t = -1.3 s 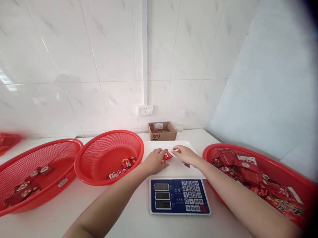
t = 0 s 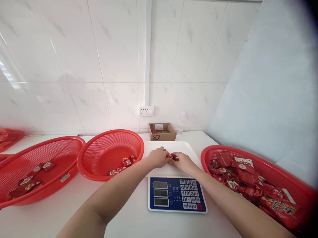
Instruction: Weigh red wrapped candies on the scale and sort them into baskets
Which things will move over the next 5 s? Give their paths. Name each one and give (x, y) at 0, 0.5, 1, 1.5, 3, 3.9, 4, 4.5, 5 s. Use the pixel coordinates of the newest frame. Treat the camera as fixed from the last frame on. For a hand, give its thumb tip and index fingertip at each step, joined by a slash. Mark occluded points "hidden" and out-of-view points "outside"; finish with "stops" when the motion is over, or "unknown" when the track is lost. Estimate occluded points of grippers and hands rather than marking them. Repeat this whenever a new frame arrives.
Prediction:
handful of red wrapped candies: hidden hidden hidden (229, 161) (186, 158) (177, 153) (175, 154) (175, 157) (175, 157)
small red wrapped candy: hidden hidden hidden hidden (160, 167) (162, 160) stops
left hand: (171, 159)/(168, 158) (165, 172)/(166, 162) (159, 178)/(160, 168) (159, 175)/(161, 166) (156, 169)/(160, 167) (165, 165)/(163, 160) (164, 164)/(162, 159) (159, 169)/(159, 163) (151, 169)/(153, 165)
right hand: (169, 161)/(169, 160) (215, 175)/(210, 169) unknown

